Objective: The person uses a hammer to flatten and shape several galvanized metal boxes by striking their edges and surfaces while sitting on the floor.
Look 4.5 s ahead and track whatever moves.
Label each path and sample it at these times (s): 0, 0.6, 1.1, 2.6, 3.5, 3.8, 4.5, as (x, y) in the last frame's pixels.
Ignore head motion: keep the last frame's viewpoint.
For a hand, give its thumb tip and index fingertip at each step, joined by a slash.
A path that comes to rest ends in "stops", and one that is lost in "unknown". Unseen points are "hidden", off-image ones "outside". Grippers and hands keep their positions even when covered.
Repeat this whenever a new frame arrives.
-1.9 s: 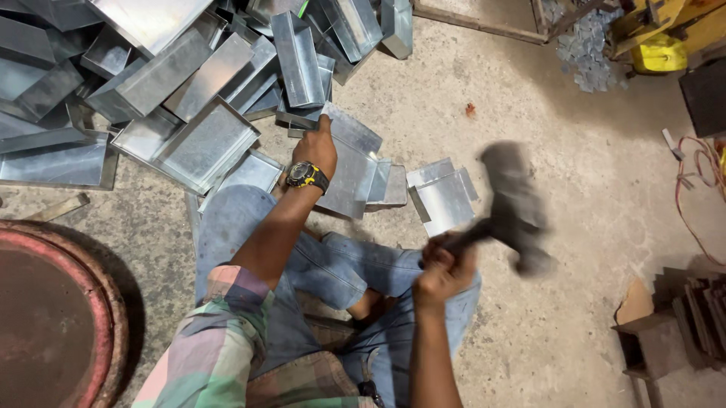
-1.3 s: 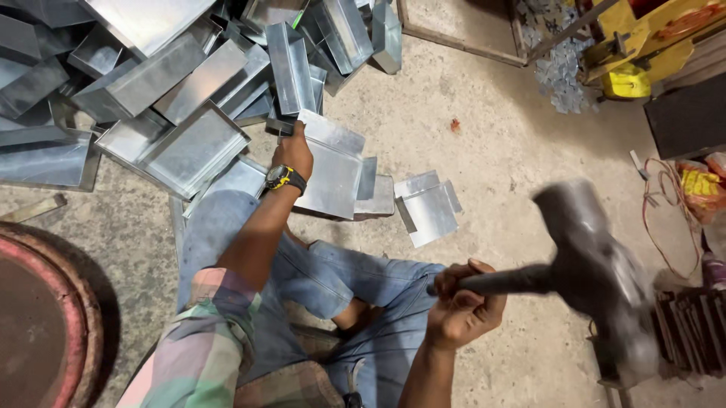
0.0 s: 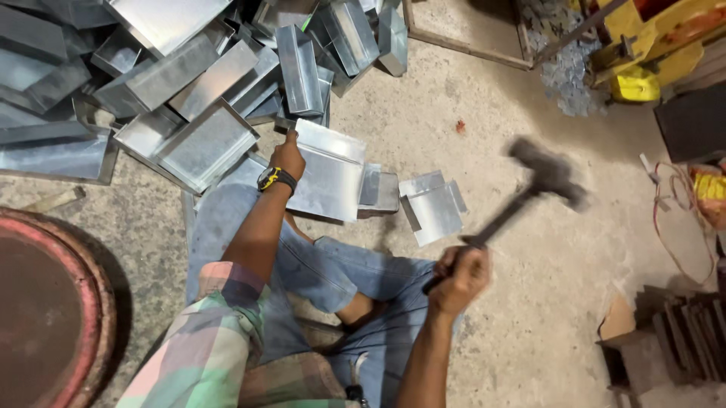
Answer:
ball-peen hammer: (522, 199) (420, 185) (383, 208) (430, 189) (523, 247) (386, 189) (433, 185)
right hand: (475, 248)/(461, 242) (410, 228)/(403, 230) (391, 232)/(387, 237) (414, 235)/(402, 245) (435, 236)/(430, 235) (380, 227)/(379, 238) (409, 231)/(398, 240)

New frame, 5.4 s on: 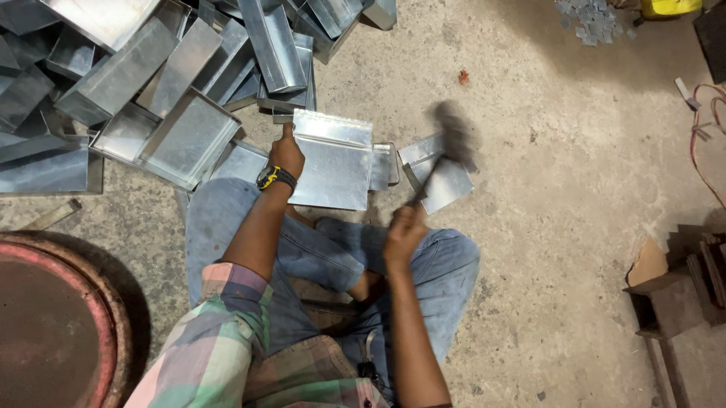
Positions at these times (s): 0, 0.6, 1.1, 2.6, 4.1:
ball-peen hammer: (436, 165) (537, 126) (452, 147) (382, 181) (383, 186)
right hand: (405, 206)/(399, 212) (452, 164)/(468, 142) (429, 197)/(441, 178) (383, 204)/(381, 216) (385, 213)/(385, 220)

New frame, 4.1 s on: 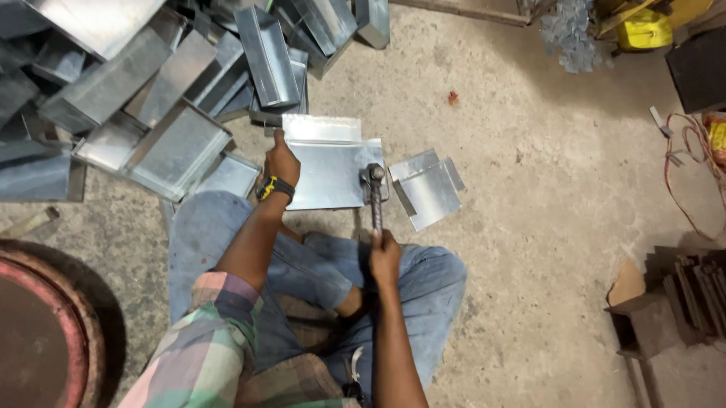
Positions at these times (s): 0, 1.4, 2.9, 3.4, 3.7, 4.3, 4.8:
ball-peen hammer: (375, 201) (424, 214) (440, 198) (471, 213) (379, 214) (395, 211) (397, 211)
large galvanized sheet with flaps: (324, 163) (332, 194) (326, 174) (324, 175) (323, 174) (326, 178) (328, 178)
left hand: (286, 153)/(281, 130) (317, 200)/(268, 194) (316, 155)/(296, 151) (313, 149)/(283, 143) (308, 148)/(279, 146) (308, 151)/(286, 159) (308, 152)/(286, 158)
right hand: (377, 227)/(376, 234) (416, 241)/(404, 249) (421, 245)/(409, 244) (438, 258)/(425, 250) (382, 235)/(382, 238) (393, 244)/(389, 250) (394, 243)/(387, 250)

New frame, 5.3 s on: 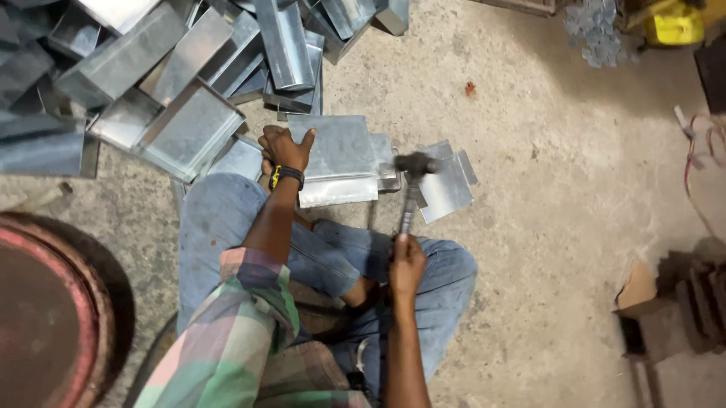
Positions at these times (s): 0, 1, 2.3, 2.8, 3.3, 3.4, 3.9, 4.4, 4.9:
ball-peen hammer: (411, 195) (423, 191) (419, 181) (394, 189) (390, 191) (402, 186) (491, 220) (440, 200) (469, 202)
large galvanized sheet with flaps: (335, 160) (332, 156) (335, 160) (336, 160) (333, 158) (339, 151) (386, 194) (364, 185) (355, 189)
left hand: (314, 132)/(292, 133) (313, 134)/(291, 139) (318, 136)/(295, 139) (317, 134)/(295, 137) (309, 129)/(289, 137) (308, 117)/(296, 128) (356, 212)/(359, 211) (347, 169)/(327, 150) (324, 157)/(319, 157)
right hand: (404, 228)/(395, 236) (407, 234)/(400, 234) (399, 226)/(398, 219) (387, 225)/(393, 217) (390, 228)/(393, 220) (399, 231)/(399, 224) (465, 249)/(454, 248) (429, 239)/(427, 231) (427, 240)/(427, 223)

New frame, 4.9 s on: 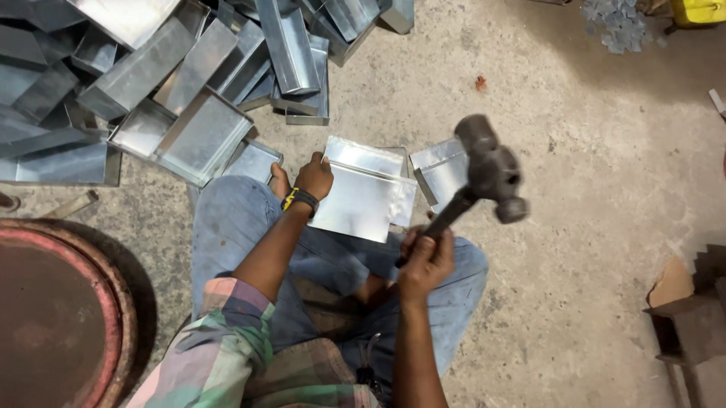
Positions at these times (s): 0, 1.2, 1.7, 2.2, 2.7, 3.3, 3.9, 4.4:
ball-peen hammer: (465, 198) (481, 196) (444, 172) (428, 180) (430, 190) (389, 199) (423, 189) (416, 180)
large galvanized sheet with flaps: (357, 190) (335, 167) (343, 165) (339, 158) (333, 152) (331, 157) (336, 160) (340, 168)
left hand: (326, 160)/(322, 161) (322, 150)/(296, 147) (323, 146)/(299, 141) (320, 142)/(299, 138) (315, 136)/(293, 138) (314, 138)/(289, 134) (319, 142)/(296, 137) (321, 148)/(297, 144)
right hand: (423, 238)/(424, 221) (442, 249)/(442, 233) (419, 233)/(422, 220) (413, 238)/(416, 225) (408, 242)/(411, 230) (391, 228)/(398, 219) (404, 231)/(415, 220) (396, 227)/(407, 213)

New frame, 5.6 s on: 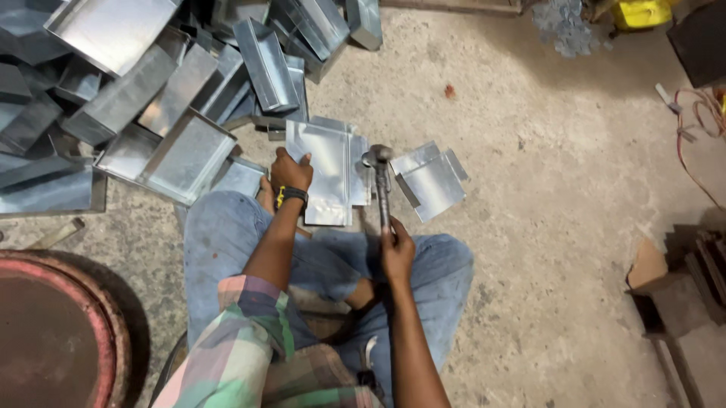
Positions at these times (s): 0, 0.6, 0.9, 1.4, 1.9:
ball-peen hammer: (381, 186) (372, 195) (436, 186) (481, 337) outside
large galvanized sheet with flaps: (324, 170) (319, 163) (334, 155) (340, 160) (567, 296)
left hand: (307, 154)/(285, 155) (306, 149)/(284, 150) (294, 139)/(294, 139) (293, 135)/(294, 135) (618, 254)/(635, 255)
right hand: (382, 227)/(388, 216) (379, 232)/(385, 223) (436, 232)/(434, 226) (481, 345)/(475, 341) outside

